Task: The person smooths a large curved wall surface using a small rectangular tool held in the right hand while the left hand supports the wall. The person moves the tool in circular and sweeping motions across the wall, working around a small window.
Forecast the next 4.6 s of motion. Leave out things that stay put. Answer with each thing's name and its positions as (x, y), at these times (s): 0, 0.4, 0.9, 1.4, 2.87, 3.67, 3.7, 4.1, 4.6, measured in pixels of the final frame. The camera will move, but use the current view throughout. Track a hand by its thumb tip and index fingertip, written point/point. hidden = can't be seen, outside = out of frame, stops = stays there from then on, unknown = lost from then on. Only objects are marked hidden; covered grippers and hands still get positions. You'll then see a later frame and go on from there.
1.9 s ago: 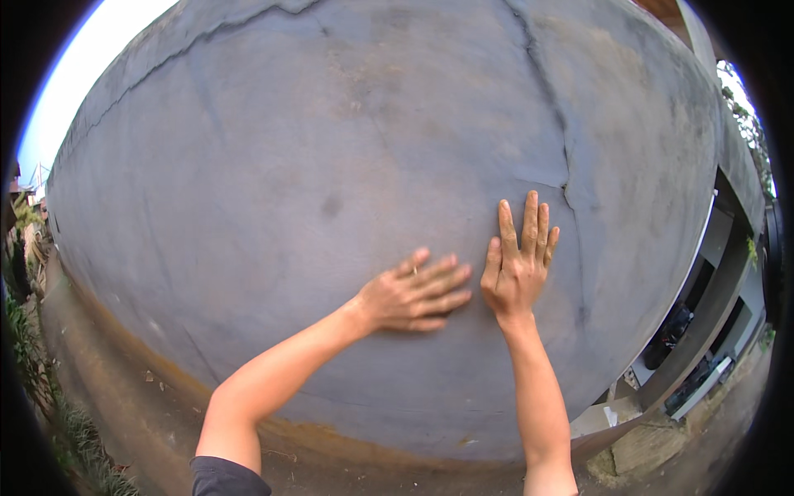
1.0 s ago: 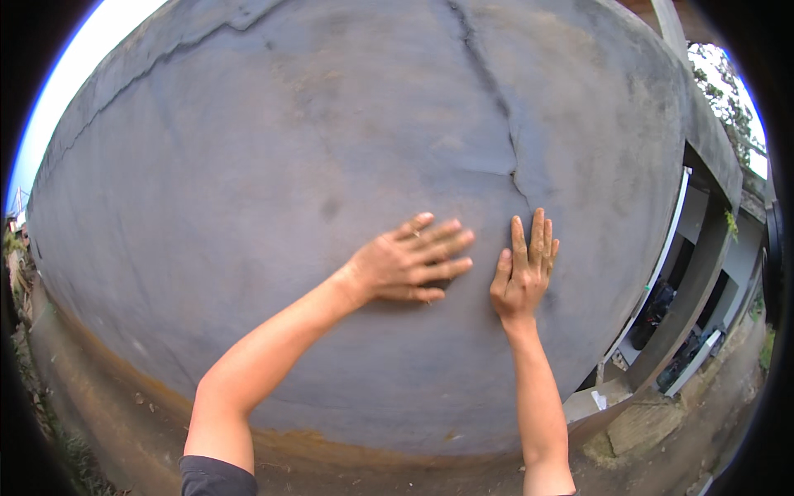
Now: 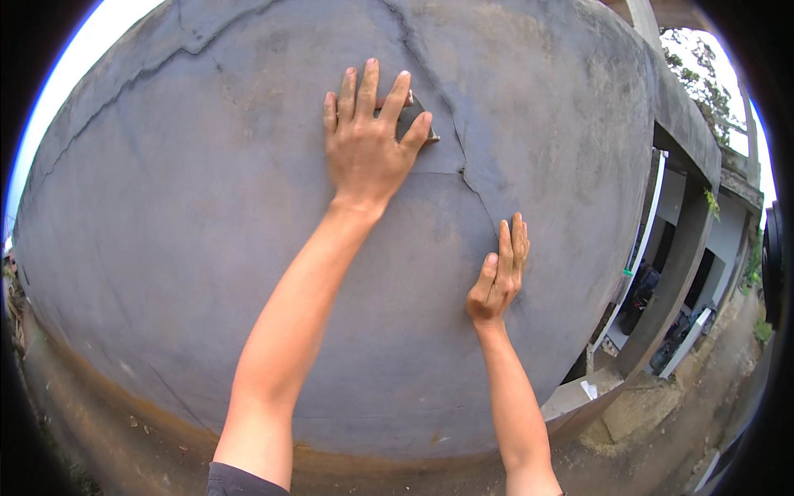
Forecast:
folded piece of sandpaper: (409, 120) (445, 136) hidden hidden (186, 194) (172, 216) (163, 213) (185, 188) (193, 220)
left hand: (440, 136)/(419, 92) (475, 153)/(461, 100) (447, 287)/(464, 256) (410, 364)/(431, 336) (213, 207)/(195, 175) (202, 237)/(185, 209) (186, 216)/(168, 193) (201, 193)/(185, 164) (212, 231)/(196, 202)
right hand: (493, 257)/(503, 221) (498, 260)/(507, 223) (498, 259)/(503, 222) (484, 253)/(488, 218) (375, 260)/(391, 223) (338, 292)/(356, 258) stops

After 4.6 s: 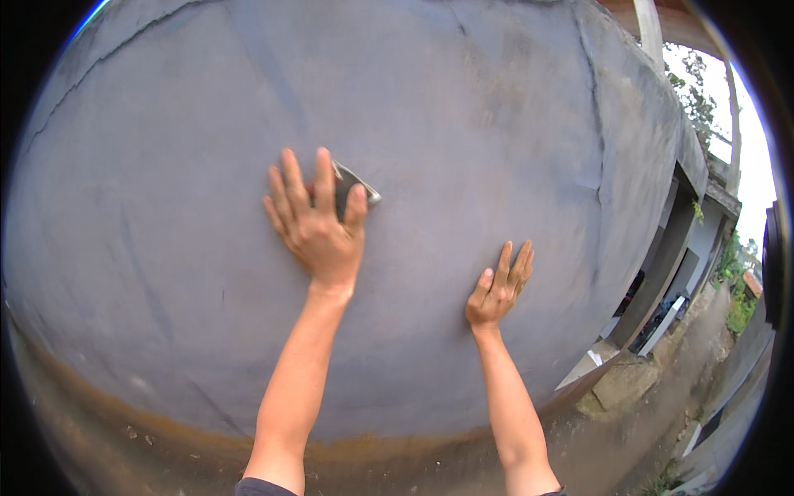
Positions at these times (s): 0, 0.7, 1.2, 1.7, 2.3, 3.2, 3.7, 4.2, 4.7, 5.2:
folded piece of sandpaper: (346, 187) (349, 273) (352, 322) (365, 299) (380, 253) (373, 88) (257, 253) (212, 244) (238, 152) (233, 171)
left hand: (382, 204)/(352, 164) (375, 321)/(382, 288) (366, 329)/(370, 296) (387, 294)/(398, 260) (387, 256)/(385, 227) (242, 223)/(225, 177) (222, 217)/(207, 172) (183, 218)/(174, 177) (163, 221)/(152, 183) (166, 249)/(151, 213)

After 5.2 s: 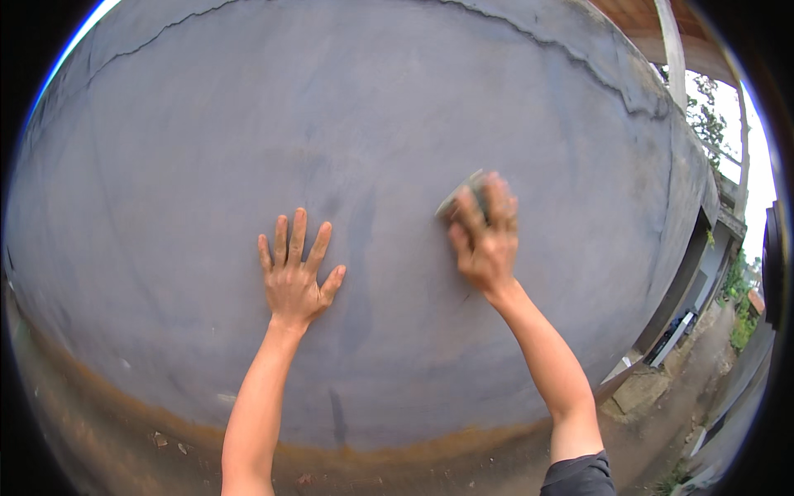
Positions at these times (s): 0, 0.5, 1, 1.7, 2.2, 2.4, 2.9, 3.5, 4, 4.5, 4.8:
folded piece of sandpaper: (464, 202) (399, 158) (336, 326) (318, 186) (370, 119) (273, 250) (301, 96) (293, 23) (188, 84) (256, 24) (227, 30)
left hand: (344, 266)/(328, 222) (310, 234)/(293, 179) (291, 220)/(265, 171) (273, 216)/(262, 174) (216, 236)/(205, 191) (210, 234)/(199, 190) (214, 241)/(204, 195) unknown
right hand: (451, 229)/(448, 198) (396, 191)/(387, 154) (357, 335)/(331, 325) (324, 209)/(306, 179) (352, 147)/(356, 106) (294, 257)/(258, 251) (282, 139)/(264, 106) (276, 42)/(288, 9) (193, 114)/(176, 88) (241, 46)/(252, 11) (210, 45)/(234, 8)

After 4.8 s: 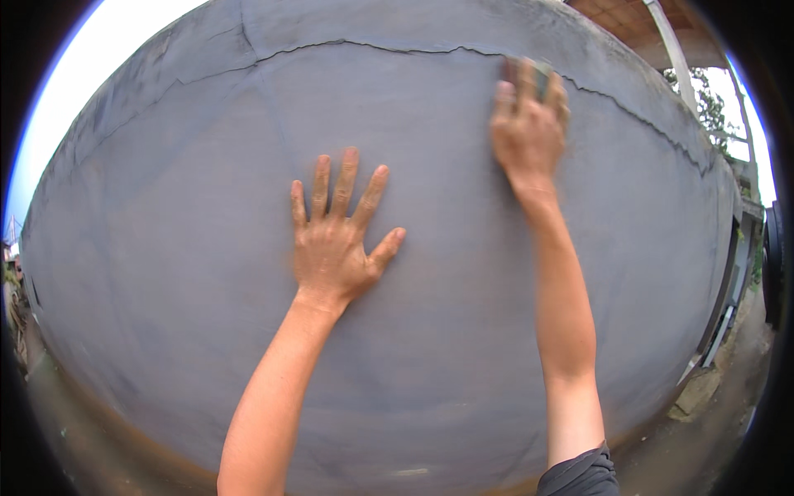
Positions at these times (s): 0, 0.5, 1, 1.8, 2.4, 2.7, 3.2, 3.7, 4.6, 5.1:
folded piece of sandpaper: (526, 82) (543, 88) (494, 73) (488, 88) (497, 90) (511, 82) (280, 82) (352, 31) (251, 50) (160, 122)
left hand: (403, 232)/(384, 171) (246, 206)/(216, 163) (225, 210)/(199, 167) (202, 211)/(181, 172) (221, 201)/(196, 160) (268, 169)/(244, 120) (266, 181)/(249, 128) (198, 142)/(179, 106) (176, 168)/(162, 129) (149, 191)/(133, 157)
right hand: (504, 87)/(528, 60) (515, 92)/(535, 71) (470, 77)/(498, 66) (456, 84)/(490, 69) (464, 95)/(493, 69) (491, 92)/(507, 62) (293, 92)/(292, 58) (332, 41)/(358, 14) (238, 66)/(253, 32) (166, 129)/(161, 104)

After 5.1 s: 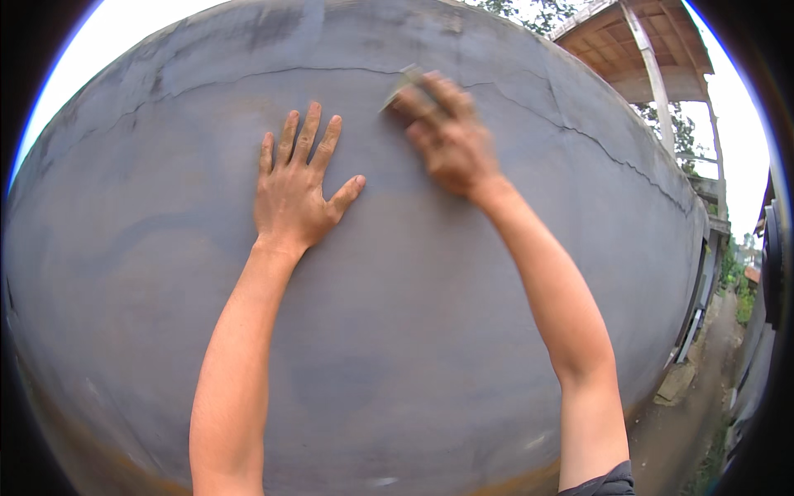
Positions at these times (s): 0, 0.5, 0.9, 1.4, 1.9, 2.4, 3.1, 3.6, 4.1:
folded piece of sandpaper: (407, 97) (462, 78) (462, 86) (456, 99) (274, 120) (267, 123) (251, 151) (248, 158) (331, 65)
left hand: (358, 175)/(336, 117) (354, 185)/(318, 123) (276, 189)/(248, 139) (264, 184)/(234, 139) (208, 203)/(193, 154) (198, 195)/(180, 148) (189, 191)/(166, 150) (181, 205)/(164, 164) (183, 191)/(161, 154)
right hand: (420, 111)/(418, 77) (436, 85)/(450, 60) (441, 91)/(459, 69) (430, 104)/(450, 80) (292, 128)/(303, 94) (290, 116)/(300, 78) (267, 151)/(261, 116) (264, 167)/(253, 129) (298, 79)/(314, 50)

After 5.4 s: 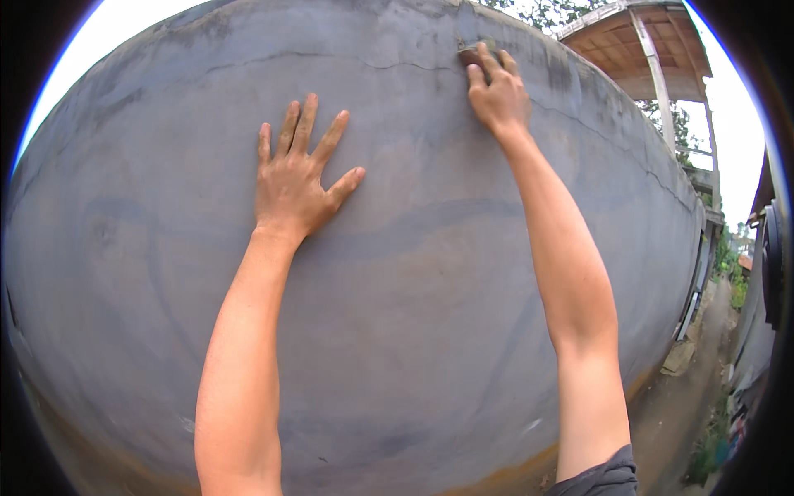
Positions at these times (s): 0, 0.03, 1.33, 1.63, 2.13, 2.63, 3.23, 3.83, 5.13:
folded piece of sandpaper: (479, 57) (479, 57) (388, 66) (527, 92) (463, 94) (317, 83) (439, 58) (296, 111) (368, 60)
left hand: (364, 169)/(347, 112) (360, 170)/(343, 112) (248, 161)/(222, 119) (236, 153)/(210, 113) (231, 168)/(205, 125) unknown
right hand: (470, 68)/(479, 46) (460, 70)/(468, 47) (391, 80)/(400, 68) (503, 90)/(512, 77) (440, 107)/(448, 85) (319, 100)/(317, 76) (392, 66)/(410, 43) (315, 112)/(310, 78) (353, 76)/(365, 50)

